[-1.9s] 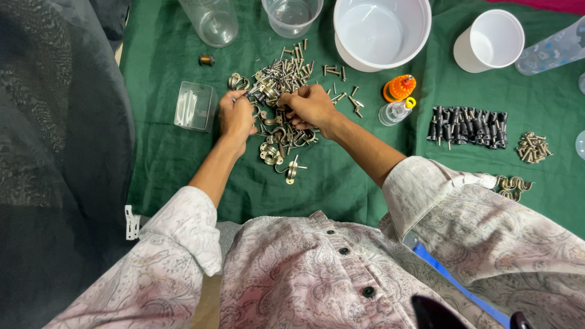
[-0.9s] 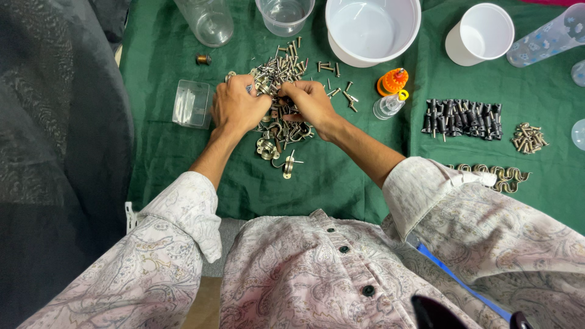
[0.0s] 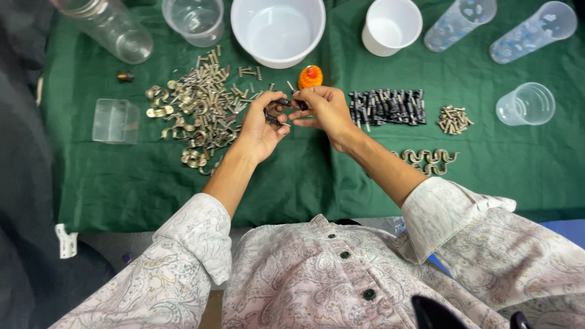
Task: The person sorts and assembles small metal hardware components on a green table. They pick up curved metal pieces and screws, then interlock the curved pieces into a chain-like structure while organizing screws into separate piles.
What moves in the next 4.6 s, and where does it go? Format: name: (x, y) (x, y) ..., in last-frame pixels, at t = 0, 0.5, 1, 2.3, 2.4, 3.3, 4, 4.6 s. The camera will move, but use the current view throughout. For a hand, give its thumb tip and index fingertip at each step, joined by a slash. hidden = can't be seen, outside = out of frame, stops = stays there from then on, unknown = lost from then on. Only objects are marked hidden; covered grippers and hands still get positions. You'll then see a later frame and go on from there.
black-sleeved screw: (299, 101) (382, 79) (367, 94) hidden hidden hidden hidden hidden
black-sleeved screw: (283, 102) (331, 97) hidden (362, 112) (368, 115) (374, 115) (382, 111) hidden
black-sleeved screw: (272, 119) (328, 116) (353, 132) (364, 125) (366, 126) (355, 120) (370, 127) (362, 137)
left hand: (276, 93)/(278, 101) (331, 86)/(337, 96) (365, 104)/(362, 116) (357, 97)/(356, 97) (364, 95)/(362, 98) (346, 110)/(348, 100) (365, 117)/(371, 109) (364, 127)/(367, 118)
right hand: (300, 92)/(294, 98) (376, 81)/(375, 80) (368, 86)/(369, 77) (369, 103)/(365, 100) (371, 104)/(371, 99) (372, 108)/(383, 100) (385, 110)/(392, 103) (395, 113)/(401, 105)

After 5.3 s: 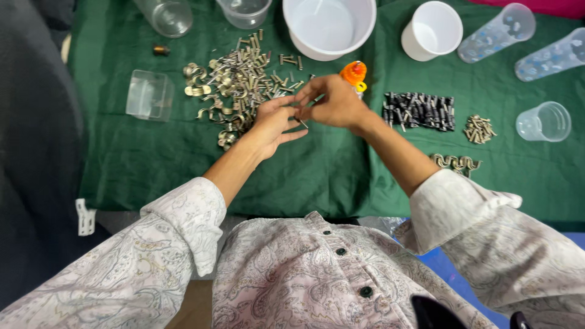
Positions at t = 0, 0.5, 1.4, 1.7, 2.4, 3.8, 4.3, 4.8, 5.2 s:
black-sleeved screw: (302, 122) (274, 112) (328, 111) (349, 112) hidden hidden hidden hidden hidden
bunch of curved metal clamps: hidden hidden hidden hidden hidden (255, 122) (250, 145) (228, 112) (199, 110)
left hand: (295, 113)/(301, 101) (271, 113)/(277, 111) (323, 99)/(324, 96) (349, 98)/(346, 98) (356, 111)/(351, 86) (264, 126)/(255, 112) (255, 153)/(249, 141) (237, 117)/(234, 107) (197, 90)/(212, 89)
right hand: (298, 115)/(299, 103) (276, 119)/(279, 110) (331, 105)/(329, 94) (355, 107)/(353, 100) (392, 99)/(400, 98) (286, 129)/(285, 122) (263, 118)/(279, 108) (267, 119)/(277, 108) (282, 100)/(289, 92)

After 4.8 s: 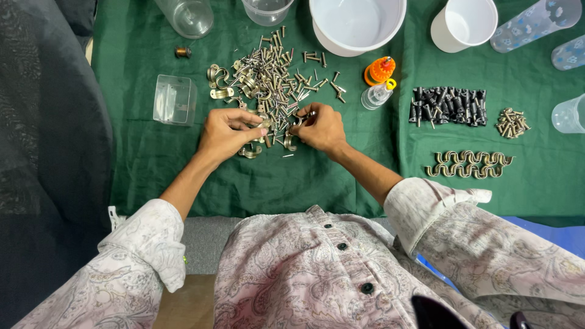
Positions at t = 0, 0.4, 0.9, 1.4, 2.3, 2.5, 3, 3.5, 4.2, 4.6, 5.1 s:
bunch of curved metal clamps: (255, 126) (227, 124) (247, 132) (254, 137) (260, 124) (237, 126) (280, 125) (347, 115) (347, 137) (347, 134) (348, 130)
small stack of curved metal clamps: (305, 117) (299, 112) (304, 125) (308, 106) (321, 122) (329, 126) (348, 120) (381, 119) (388, 120) (372, 144) (373, 140)
left hand: (265, 131)/(261, 121) (225, 105)/(239, 103) (268, 144)/(242, 131) (264, 147)/(251, 134) (272, 120)/(264, 116) (291, 123)/(277, 114) (276, 101)/(280, 111) (346, 84)/(341, 105) (349, 143)/(348, 139) (347, 150)/(343, 145) (344, 154)/(346, 145)
right hand: (293, 131)/(302, 119) (308, 111)/(314, 103) (294, 137)/(301, 132) (301, 115)/(304, 127) (321, 108)/(315, 118) (327, 111)/(324, 122) (338, 103)/(343, 115) (380, 98)/(387, 111) (373, 129)/(368, 121) (370, 166)/(359, 137) (367, 158)/(361, 138)

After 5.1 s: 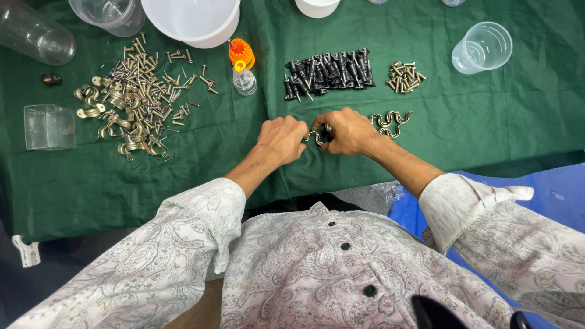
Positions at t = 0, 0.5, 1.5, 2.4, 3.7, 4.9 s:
bunch of curved metal clamps: (301, 123) (301, 119) hidden hidden (230, 137) (179, 115)
small stack of curved metal clamps: (327, 130) (350, 110) (322, 123) (322, 128) hidden hidden
left hand: (302, 148)/(303, 138) (310, 125)/(306, 119) (311, 146)/(309, 119) (316, 150)/(310, 128) (231, 110)/(234, 123) (175, 101)/(179, 102)
right hand: (324, 148)/(316, 129) (348, 102)/(338, 99) (332, 132)/(320, 114) (332, 148)/(322, 122) (259, 126)/(251, 120) (207, 90)/(217, 105)

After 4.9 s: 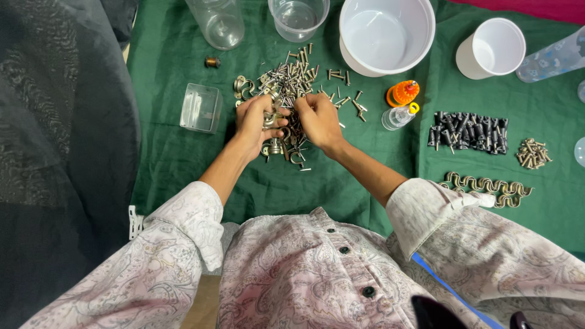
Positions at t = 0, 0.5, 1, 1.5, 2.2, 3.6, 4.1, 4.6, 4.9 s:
bunch of curved metal clamps: (269, 118) (288, 113) (302, 127) (318, 115) (355, 120) (373, 135) (374, 136) (379, 135) (383, 127)
curved metal clamp: hidden (305, 114) (318, 120) (354, 108) (381, 121) (384, 146) (386, 147) (392, 148) (392, 148)
left hand: (270, 105)/(272, 106) (288, 92)/(298, 103) (302, 101)/(306, 118) (344, 102)/(340, 114) (377, 123)/(373, 124) (372, 138)/(374, 132) (371, 141)/(373, 134) (370, 141)/(373, 130) (387, 140)/(376, 137)
right hand: (300, 100)/(304, 115) (302, 101)/(305, 115) (320, 117)/(317, 122) (344, 114)/(346, 108) (390, 120)/(386, 111) (398, 143)/(389, 133) (399, 143)/(389, 135) (403, 143)/(395, 132) (401, 130)/(392, 118)

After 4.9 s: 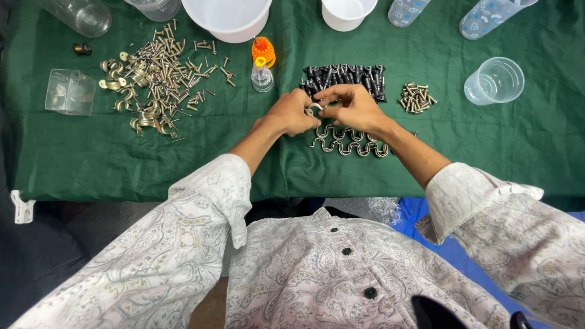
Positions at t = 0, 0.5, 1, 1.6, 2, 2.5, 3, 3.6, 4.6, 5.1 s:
bunch of curved metal clamps: (312, 111) (307, 115) (307, 116) (308, 118) (308, 119) (304, 116) (306, 117) (313, 112) (307, 123) (305, 129)
curved metal clamp: (316, 107) (313, 113) (314, 123) (312, 123) hidden hidden hidden hidden (316, 120) (316, 120)
curved metal clamp: hidden hidden hidden hidden hidden hidden (317, 109) (318, 107) (317, 134) (316, 140)
left hand: (317, 124)/(308, 122) (310, 121)/(302, 106) (300, 121)/(307, 104) (302, 125)/(308, 118) (308, 124)/(309, 102) (311, 111)/(317, 102) (314, 113)/(322, 103) (314, 97)/(321, 99) (313, 126)/(303, 130) (304, 134)/(305, 130)
right hand: (326, 113)/(317, 101) (323, 117)/(324, 115) (328, 124)/(323, 120) (334, 132)/(320, 117) (322, 120)/(315, 113) (315, 115)/(312, 107) (323, 105)/(319, 107) (327, 103)/(324, 106) (328, 137)/(323, 108) (327, 139)/(316, 115)

